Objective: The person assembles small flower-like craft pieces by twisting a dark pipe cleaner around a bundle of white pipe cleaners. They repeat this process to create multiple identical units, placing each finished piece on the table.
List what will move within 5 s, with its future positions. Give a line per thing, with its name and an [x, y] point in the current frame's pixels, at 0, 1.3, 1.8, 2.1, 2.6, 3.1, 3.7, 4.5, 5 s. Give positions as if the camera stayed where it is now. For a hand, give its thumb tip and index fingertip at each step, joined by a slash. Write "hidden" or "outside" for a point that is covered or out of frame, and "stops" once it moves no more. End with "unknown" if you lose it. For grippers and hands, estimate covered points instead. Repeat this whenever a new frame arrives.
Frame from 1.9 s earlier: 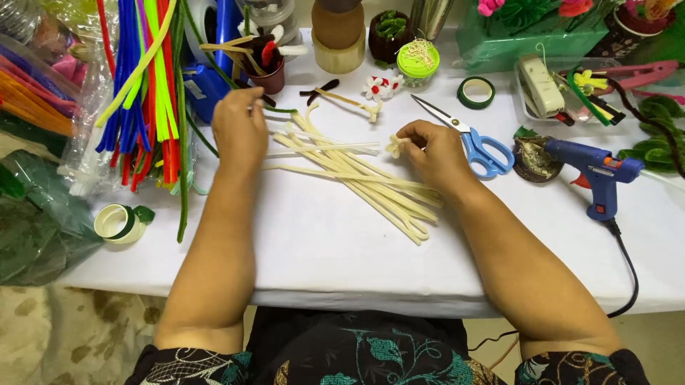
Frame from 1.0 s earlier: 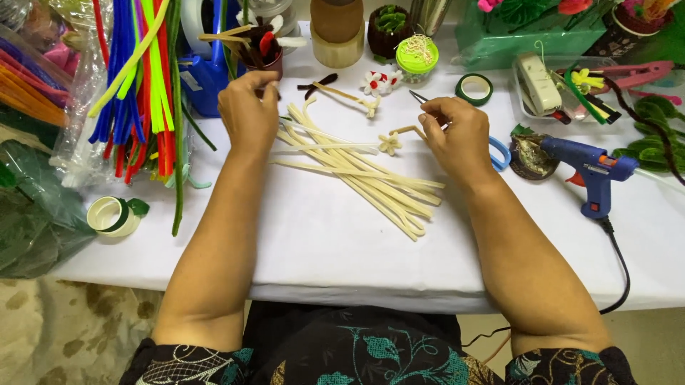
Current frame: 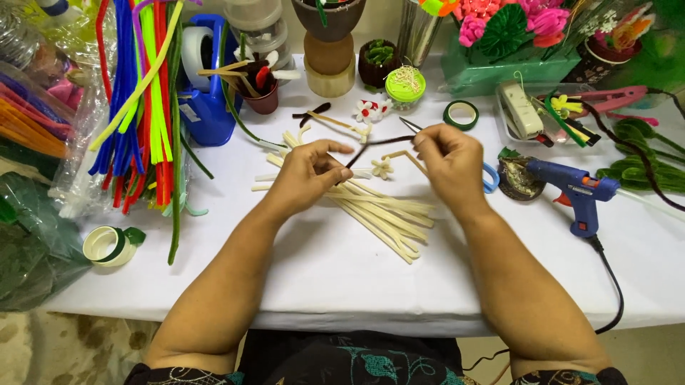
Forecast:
dark brown pipe cleaner: [374, 143] [372, 163] [343, 198] [343, 199] [370, 208] [369, 172] [385, 171] [370, 174] [381, 179]
left hand: [348, 175]/[352, 151] [353, 184]/[357, 169] [363, 184]/[365, 175] [364, 185]/[365, 176] [386, 187]/[386, 165] [365, 175]/[372, 168] [384, 178]/[383, 170] [358, 170]/[363, 171] [385, 179]/[383, 179]
right hand: [418, 138]/[411, 142] [408, 144]/[406, 151] [388, 158]/[384, 161] [389, 159]/[387, 162] [404, 152]/[398, 158] [394, 165]/[392, 162] [398, 156]/[397, 160] [380, 178]/[379, 175] [394, 161]/[391, 167]

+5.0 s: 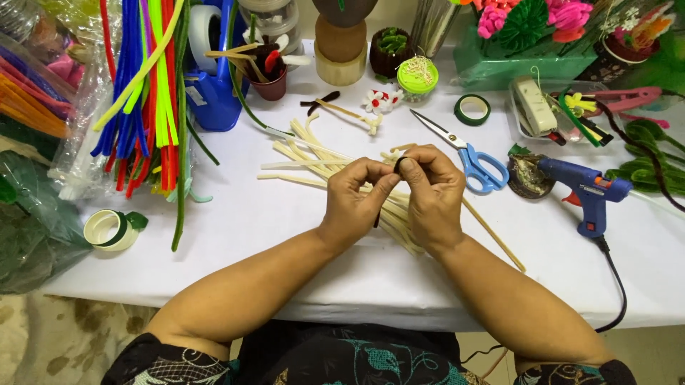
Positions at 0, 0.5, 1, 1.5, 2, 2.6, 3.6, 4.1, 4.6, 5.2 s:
left hand: [396, 174]/[394, 174] [373, 162]/[377, 163] [394, 177]/[391, 177] [380, 169]/[382, 172] [383, 166]/[385, 171] [387, 171]/[390, 176] [387, 179]/[397, 173] [383, 173]/[390, 168] [387, 180]/[392, 172] [377, 165]/[383, 156]
right hand: [406, 156]/[403, 161] [391, 164]/[391, 161] [401, 161]/[400, 167] [389, 168]/[391, 167] [392, 164]/[394, 164] [395, 170]/[394, 173] [399, 177]/[400, 180] [393, 172]/[392, 174] [395, 175]/[394, 177] [397, 165]/[398, 169]

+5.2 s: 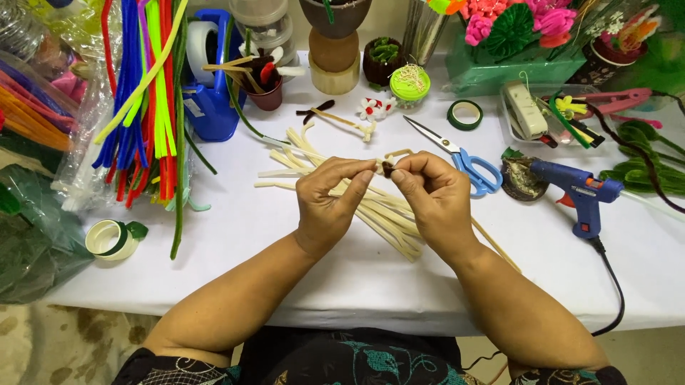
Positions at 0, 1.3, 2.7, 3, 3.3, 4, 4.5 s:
dark brown pipe cleaner: [387, 170] [423, 157] [429, 166] [413, 159] [383, 183] [403, 170] [385, 160]
left hand: [370, 170]/[375, 162] [377, 180]/[381, 173] [370, 168]/[374, 176] [381, 177]/[385, 186] [379, 181]/[381, 188] [378, 173]/[380, 180] [356, 154]/[362, 163]
right hand: [389, 170]/[391, 173] [383, 179]/[391, 174] [383, 170]/[382, 172] [389, 177]/[388, 175] [384, 178]/[384, 172] [385, 172]/[383, 172] [389, 156]/[385, 156]

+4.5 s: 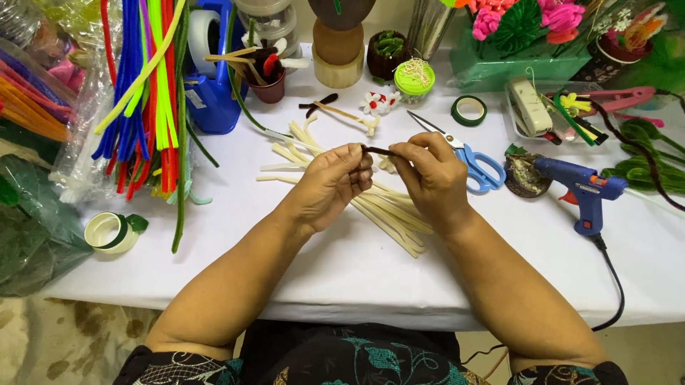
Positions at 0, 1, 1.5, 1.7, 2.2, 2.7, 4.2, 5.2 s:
dark brown pipe cleaner: [391, 153] [413, 131] [425, 134] [449, 118] [456, 112] [451, 150] [426, 200] [409, 179]
small cream pipe-cleaner flower: [386, 163] [386, 163] [386, 163] [386, 163] [399, 153] [385, 138] [394, 146] [386, 144]
left hand: [362, 146]/[367, 156] [371, 151]/[378, 141] [379, 159]/[384, 166] [372, 155]/[381, 142] [388, 157]/[391, 152] [383, 150]/[378, 139] [387, 161]/[384, 152] [384, 154]/[381, 146]
right hand: [395, 149]/[391, 149] [394, 154]/[395, 151] [383, 154]/[386, 154] [408, 135]/[409, 134] [420, 127]/[419, 127] [405, 144]/[404, 144] [394, 163]/[395, 163] [395, 160]/[397, 163]

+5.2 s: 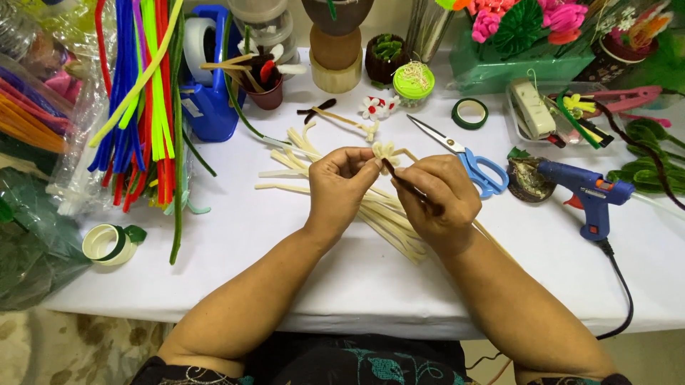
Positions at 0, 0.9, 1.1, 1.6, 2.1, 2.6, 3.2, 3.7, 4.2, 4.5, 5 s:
dark brown pipe cleaner: [410, 188] [378, 154] [362, 145] [363, 153] [367, 153] [372, 155] [373, 156] [379, 162] [379, 169] [377, 166] [394, 170]
small cream pipe-cleaner flower: [384, 156] [381, 153] [377, 150] [380, 155] [370, 148] [370, 148] [375, 155] [384, 162] [382, 168] stops
left hand: [384, 162]/[381, 154] [374, 160]/[375, 154] [369, 157]/[370, 152] [371, 160]/[371, 158] [362, 152]/[366, 150] [352, 146]/[362, 145] [359, 141]/[376, 153] [375, 165]/[384, 158] [378, 170]/[383, 161] [374, 168]/[379, 160] [383, 169]/[382, 160]
right hand: [395, 170]/[396, 173] [412, 156]/[409, 145] [397, 165]/[398, 155] [392, 160]/[394, 162] [390, 158]/[392, 158] [381, 170]/[381, 163] [391, 158]/[385, 160] [381, 169]/[383, 174] [380, 166]/[382, 175] [382, 162]/[384, 169] [386, 165]/[381, 167]

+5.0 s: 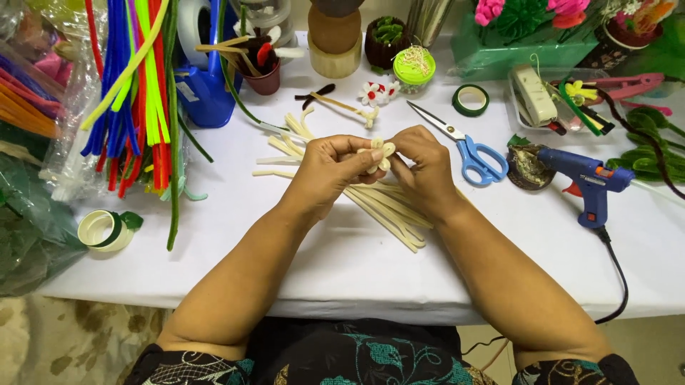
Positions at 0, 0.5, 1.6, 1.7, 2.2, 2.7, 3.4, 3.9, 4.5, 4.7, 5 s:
dark brown pipe cleaner: [394, 156] [371, 135] [382, 145] [390, 138] [385, 142] [384, 137] [383, 130] [389, 140] [396, 151] [392, 152] hidden
left hand: [382, 154]/[382, 146] [387, 159]/[388, 148] [395, 165]/[396, 156] [399, 161]/[399, 146] [394, 161]/[393, 153] [392, 156]/[392, 150] [389, 152]/[387, 137] [393, 162]/[397, 153] [395, 158]/[392, 147] [390, 154]/[389, 151] [397, 163]/[397, 159]
right hand: [385, 151]/[381, 153] [388, 151]/[390, 152] [395, 147]/[396, 154] [402, 142]/[401, 148] [396, 145]/[400, 154] [392, 150]/[394, 158] [400, 145]/[400, 149] [393, 148]/[390, 152] [409, 140]/[405, 146] [399, 143]/[397, 146] [389, 150]/[385, 143]

